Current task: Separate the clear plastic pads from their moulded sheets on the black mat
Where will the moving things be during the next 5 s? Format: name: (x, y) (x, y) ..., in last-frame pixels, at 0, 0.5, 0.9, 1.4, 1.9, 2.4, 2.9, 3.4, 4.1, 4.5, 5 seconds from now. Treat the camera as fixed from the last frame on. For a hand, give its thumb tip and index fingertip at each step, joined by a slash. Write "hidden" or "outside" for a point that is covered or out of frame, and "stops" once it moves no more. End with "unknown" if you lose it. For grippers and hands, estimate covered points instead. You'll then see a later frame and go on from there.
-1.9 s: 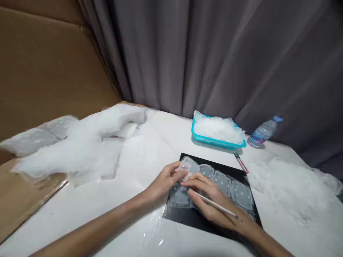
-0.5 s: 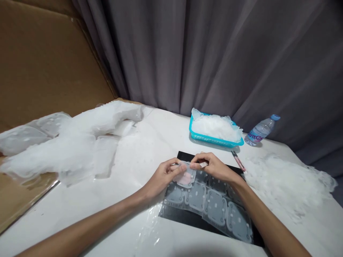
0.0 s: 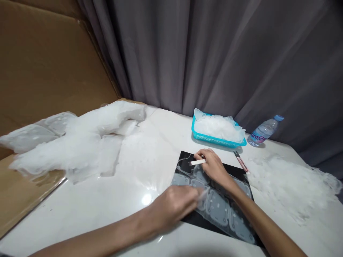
white flat craft knife: (197, 162) (204, 168) (190, 164) (201, 172) stops
pink thread snips: (241, 161) (241, 161) (241, 161) (241, 161) (240, 159) (245, 151) (227, 160) (205, 183) (201, 186) stops
clear plastic pad: (202, 196) (183, 168) (185, 169) (186, 166) (187, 168) (180, 175) (180, 177) (188, 188) (185, 185) stops
left hand: (196, 198)/(204, 200) (180, 154)/(189, 159) (180, 153)/(193, 162) (184, 165)/(194, 160) (188, 168)/(193, 161) (189, 174)/(188, 172) (190, 175)/(190, 173) (193, 184)/(188, 185) (193, 189)/(191, 189) stops
right hand: (197, 155)/(195, 159) (193, 163)/(191, 164) (195, 161)/(196, 165) (210, 166)/(210, 166) (243, 161)/(243, 163) (249, 158)/(244, 154) (229, 164)/(223, 157) (209, 186)/(201, 174) (209, 192)/(200, 178) stops

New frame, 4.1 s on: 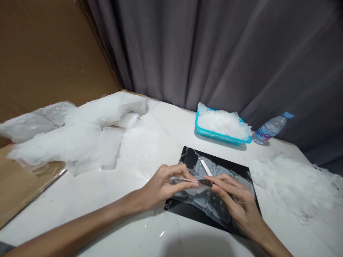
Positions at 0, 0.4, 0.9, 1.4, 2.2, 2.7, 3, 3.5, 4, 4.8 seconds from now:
pink thread snips: (207, 183) (206, 183) (206, 183) (208, 183) (206, 184) (206, 185) (207, 185) (211, 181) (252, 156) (255, 157)
left hand: (196, 185)/(194, 185) (197, 185)/(193, 187) (195, 186)/(194, 187) (193, 185)/(195, 187) (192, 187)/(200, 187) (193, 188)/(199, 187) (193, 188)/(200, 186) (193, 187)/(200, 185) (196, 178)/(198, 178) (200, 173)/(189, 166)
right hand: (213, 189)/(204, 175) (212, 189)/(203, 175) (212, 190)/(203, 177) (216, 189)/(206, 174) (215, 190)/(205, 176) (214, 191)/(204, 177) (214, 191)/(205, 176) (219, 186)/(209, 176) (255, 154)/(252, 149) (218, 172)/(219, 162)

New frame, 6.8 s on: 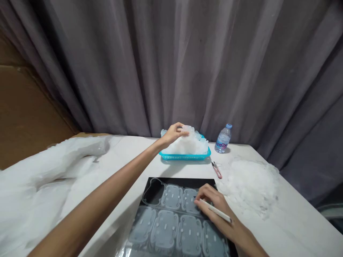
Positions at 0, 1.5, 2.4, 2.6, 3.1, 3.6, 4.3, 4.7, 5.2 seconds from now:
white flat craft knife: (215, 211) (191, 223) (190, 232) (193, 246) (240, 178) (218, 209) (214, 215) (215, 223) (238, 155)
clear moulded plastic sheet: (179, 216) (179, 216) (179, 216) (179, 216) (180, 216) (183, 217) (183, 218) (183, 218) (185, 222)
clear plastic pad: (172, 197) (172, 197) (172, 197) (173, 200) (218, 156) (192, 195) (191, 195) (191, 195) (218, 141)
clear plastic pad: (190, 201) (190, 201) (190, 201) (190, 201) (190, 201) hidden hidden hidden (220, 142)
left hand: (193, 131)/(186, 129) (170, 244)/(175, 216) (170, 243)/(175, 218) (170, 242)/(174, 216) (171, 234)/(170, 214) (193, 236)/(198, 213) (193, 237)/(195, 211) (193, 238)/(195, 212) (193, 237)/(192, 218)
right hand: (198, 199)/(198, 204) (175, 217)/(175, 221) (176, 219)/(170, 219) (176, 229)/(164, 217) (224, 159)/(220, 160) (199, 206)/(195, 204) (197, 211)/(196, 214) (198, 214)/(192, 208) (228, 143)/(222, 145)

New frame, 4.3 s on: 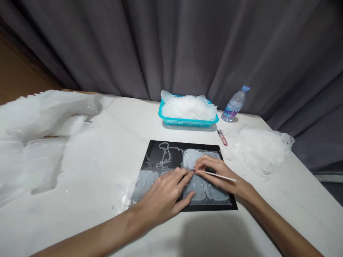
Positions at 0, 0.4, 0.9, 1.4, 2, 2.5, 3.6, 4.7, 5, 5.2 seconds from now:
white flat craft knife: (217, 176) (216, 183) (252, 119) (223, 152) (230, 151) (229, 170) (225, 182) (239, 191) (236, 196) (235, 197)
clear moulded plastic sheet: (183, 177) (183, 177) (185, 180) (186, 175) (184, 173) (179, 173) (175, 174) (173, 170) stops
clear plastic pad: (192, 158) (192, 158) (229, 102) (206, 132) (205, 142) stops
clear plastic pad: hidden hidden (231, 104) (207, 134) (206, 143) stops
clear plastic pad: (212, 158) (212, 158) (212, 158) (212, 158) (203, 159) (210, 132) stops
clear plastic pad: (217, 191) (217, 191) (217, 191) (217, 191) (211, 183) (208, 186) (208, 186) (203, 175) stops
clear plastic pad: (197, 189) (197, 189) (197, 189) (197, 189) hidden hidden hidden (181, 172) stops
clear plastic pad: (161, 198) (161, 198) (161, 198) (161, 198) (161, 198) (161, 198) (161, 198) (159, 181) stops
left hand: (192, 192)/(195, 172) (192, 193)/(195, 172) (192, 191)/(192, 177) (188, 188)/(193, 160) (191, 187)/(199, 172) (197, 191)/(205, 172) (201, 190)/(205, 174) (200, 198)/(206, 187) (201, 208)/(207, 193) (201, 208)/(208, 192)
right hand: (198, 172)/(196, 174) (199, 174)/(192, 169) (241, 104)/(233, 108) (213, 138)/(206, 131) (212, 146)/(212, 147) (209, 170)/(209, 172) (205, 174)/(198, 168) (213, 189)/(214, 190) (213, 194)/(212, 193) (212, 194)/(211, 195)

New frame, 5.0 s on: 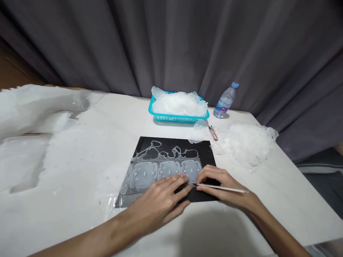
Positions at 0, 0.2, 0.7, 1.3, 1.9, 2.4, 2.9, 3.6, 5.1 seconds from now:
white flat craft knife: (221, 188) (220, 190) (220, 201) (267, 109) (216, 169) (200, 191) (202, 206) (266, 108) (179, 191)
clear moulded plastic sheet: (161, 168) (161, 168) (161, 168) (161, 167) (160, 167) (158, 166) (159, 166) (152, 172) (148, 170)
clear plastic pad: (191, 171) (191, 171) (191, 171) (251, 97) (192, 149) stops
clear plastic pad: (169, 170) (169, 170) (169, 170) (169, 170) (173, 173) (173, 172) (174, 172) (248, 93) (179, 145)
clear plastic pad: (144, 176) (144, 176) (144, 176) (144, 176) (147, 170) (150, 172) (152, 175) stops
left hand: (188, 202)/(194, 187) (188, 201)/(196, 187) (187, 203)/(195, 186) (184, 201)/(192, 186) (163, 202)/(173, 186) (166, 213)/(178, 189) (165, 214)/(178, 189) (163, 209)/(176, 188) (142, 208)/(156, 190)
right hand: (199, 187)/(199, 187) (198, 187)/(198, 189) (198, 189)/(194, 186) (248, 96)/(241, 103) (192, 162)/(192, 160) (179, 189)/(179, 191) (180, 191)/(176, 192) (247, 95)/(237, 103) (157, 190)/(158, 191)

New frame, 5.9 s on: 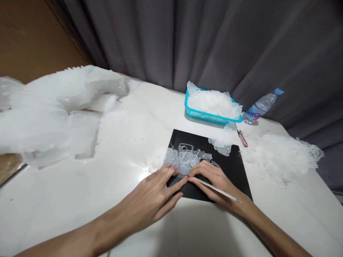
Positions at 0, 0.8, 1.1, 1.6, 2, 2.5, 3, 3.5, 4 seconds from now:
white flat craft knife: (215, 190) (214, 205) (280, 123) (242, 158) (231, 161) (188, 183) (196, 186) (191, 186) (191, 197)
clear moulded plastic sheet: (185, 158) (185, 158) (183, 163) (182, 162) (183, 162) (173, 158) stops
clear plastic pad: (185, 163) (185, 163) (269, 97) (217, 142) (204, 143) (202, 145) stops
left hand: (179, 193)/(191, 177) (177, 193)/(189, 178) (177, 192)/(188, 177) (177, 191)/(187, 179) (172, 172)/(175, 170) (149, 200)/(164, 181) (164, 201)/(175, 180) (163, 202)/(170, 178) (164, 200)/(170, 182)
right hand: (193, 180)/(190, 181) (191, 181)/(180, 173) (268, 105)/(257, 105) (226, 146)/(223, 135) (212, 145)/(211, 146) (163, 180)/(162, 181) (175, 180)/(173, 181) (170, 180)/(169, 181) (170, 181)/(169, 178)

